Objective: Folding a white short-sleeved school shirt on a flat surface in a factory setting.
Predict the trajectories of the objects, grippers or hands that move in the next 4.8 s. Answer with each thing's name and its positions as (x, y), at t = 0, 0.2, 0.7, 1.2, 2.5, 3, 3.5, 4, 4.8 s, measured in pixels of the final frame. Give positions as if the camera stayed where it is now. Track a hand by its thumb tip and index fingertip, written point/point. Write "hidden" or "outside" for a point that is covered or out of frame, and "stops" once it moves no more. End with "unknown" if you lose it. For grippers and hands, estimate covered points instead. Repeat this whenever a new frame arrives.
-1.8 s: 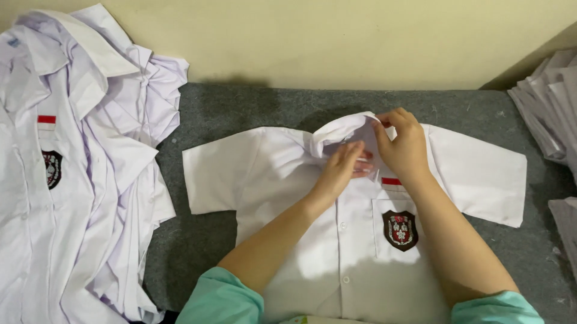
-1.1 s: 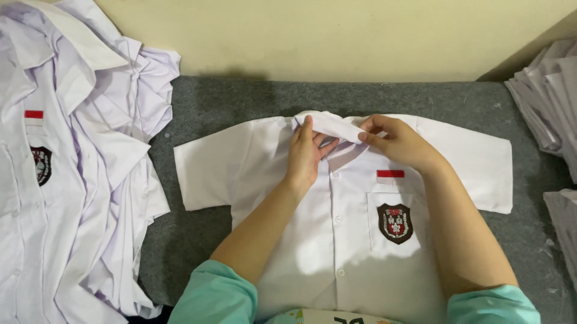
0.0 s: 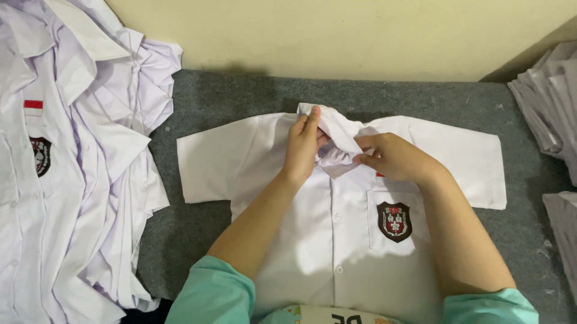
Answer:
left hand: (320, 107)/(327, 120) (308, 107)/(316, 125) (341, 123)/(333, 112) (310, 110)/(316, 121) (328, 114)/(316, 112) (318, 113)/(314, 112) (357, 141)/(327, 99) (351, 143)/(342, 115) (341, 131)/(339, 106)
right hand: (354, 159)/(346, 156) (355, 156)/(337, 147) (358, 124)/(351, 126) (350, 139)/(344, 144) (340, 135)/(338, 141) (335, 144)/(329, 145) (351, 133)/(343, 125) (361, 125)/(357, 113) (350, 126)/(351, 119)

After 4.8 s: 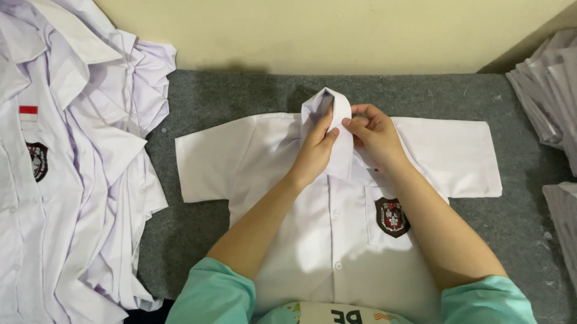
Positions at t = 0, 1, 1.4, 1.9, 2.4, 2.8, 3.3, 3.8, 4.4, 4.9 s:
white short-sleeved school shirt: (335, 213) (337, 212) (337, 211) (336, 211) (337, 212) (337, 213) (338, 210) (337, 211) (338, 212) (337, 201)
left hand: (336, 127)/(334, 101) (325, 116)/(315, 111) (311, 110)/(309, 100) (299, 111)/(303, 100) (321, 120)/(314, 134) (299, 124)/(290, 116) (271, 101)/(271, 105) (336, 132)/(316, 103) (327, 101)/(311, 89) (323, 81)/(320, 83)
right hand: (345, 121)/(347, 114) (317, 159)/(321, 153) (317, 165)/(325, 161) (327, 170)/(330, 166) (327, 160)/(332, 159) (372, 133)/(373, 122) (431, 96)/(436, 99) (376, 106)/(386, 85) (353, 98)/(362, 97) (356, 83)/(353, 83)

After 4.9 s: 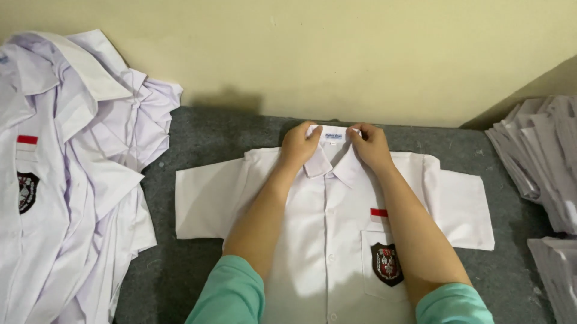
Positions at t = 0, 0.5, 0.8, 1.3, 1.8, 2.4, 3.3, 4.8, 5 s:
white short-sleeved school shirt: (331, 245) (332, 251) stops
left hand: (320, 128)/(317, 129) (317, 119)/(314, 131) (327, 133)/(321, 128) (319, 123)/(322, 124) (308, 132)/(310, 132) (315, 132)/(315, 129) (311, 132)/(313, 134) (354, 132)/(356, 132) (356, 137)/(359, 131)
right hand: (350, 132)/(348, 131) (357, 128)/(352, 137) (351, 133)/(348, 134) (352, 131)/(349, 132) (312, 143)/(317, 137) (316, 147)/(321, 134) (363, 141)/(359, 143) (356, 146)/(356, 142) (355, 147)/(355, 142)

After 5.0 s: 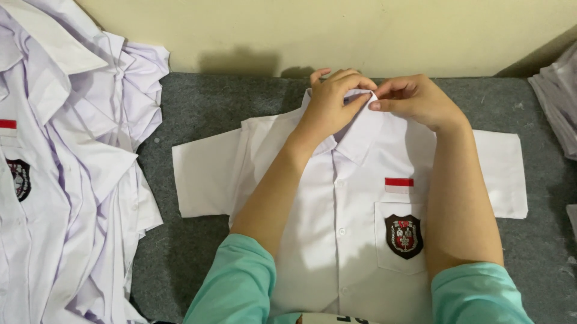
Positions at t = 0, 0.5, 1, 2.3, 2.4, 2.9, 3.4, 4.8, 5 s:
left hand: (370, 96)/(374, 89) (371, 92)/(372, 89) (317, 104)/(313, 99) (321, 94)/(319, 88) (320, 90)/(319, 87) (319, 85)/(319, 89) (320, 101)/(318, 98) (332, 119)/(338, 112) (330, 114)/(339, 110)
right hand: (370, 109)/(370, 102) (368, 108)/(373, 104) (374, 96)/(372, 97) (368, 96)/(370, 96) (367, 95)/(369, 95) (370, 86)/(366, 92) (370, 94)/(368, 93) (343, 104)/(342, 104) (341, 108)/(340, 101)

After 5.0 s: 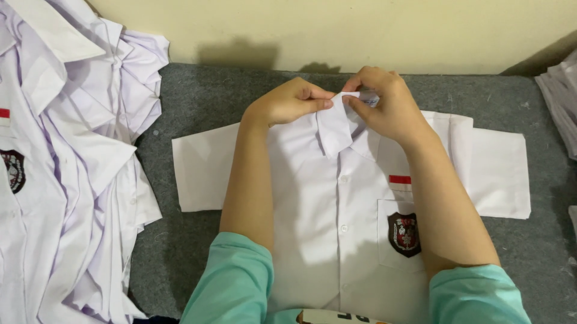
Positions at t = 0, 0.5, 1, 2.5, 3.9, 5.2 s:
left hand: (336, 107)/(344, 103) (334, 108)/(344, 106) (336, 110)/(343, 110) (324, 81)/(318, 95) (357, 88)/(337, 101) (354, 87)/(337, 106)
right hand: (346, 101)/(345, 94) (342, 103)/(344, 102) (343, 99)/(341, 97) (379, 77)/(382, 94) (381, 74)/(390, 92) (338, 128)/(343, 129)

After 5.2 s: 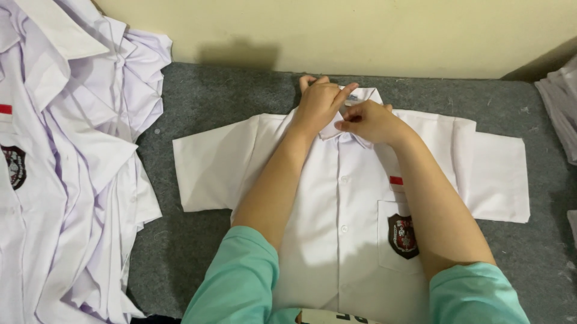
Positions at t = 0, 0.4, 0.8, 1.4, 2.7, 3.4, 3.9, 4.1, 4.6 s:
white short-sleeved school shirt: (343, 228) (345, 227) (345, 225) (344, 220) stops
left hand: (356, 89)/(339, 107) (357, 88)/(339, 103) (359, 87)/(338, 103) (357, 87)/(341, 92) (327, 126)/(323, 109) (324, 124)/(321, 108) (325, 123)/(316, 105) (325, 124)/(317, 104) (324, 124)/(310, 102)
right hand: (340, 129)/(345, 130) (340, 128)/(347, 132) (339, 130)/(346, 131) (328, 146)/(331, 154) (325, 139)/(325, 146) (325, 140)/(329, 143) (327, 135)/(331, 140) (326, 138)/(334, 138) (326, 136)/(329, 131)

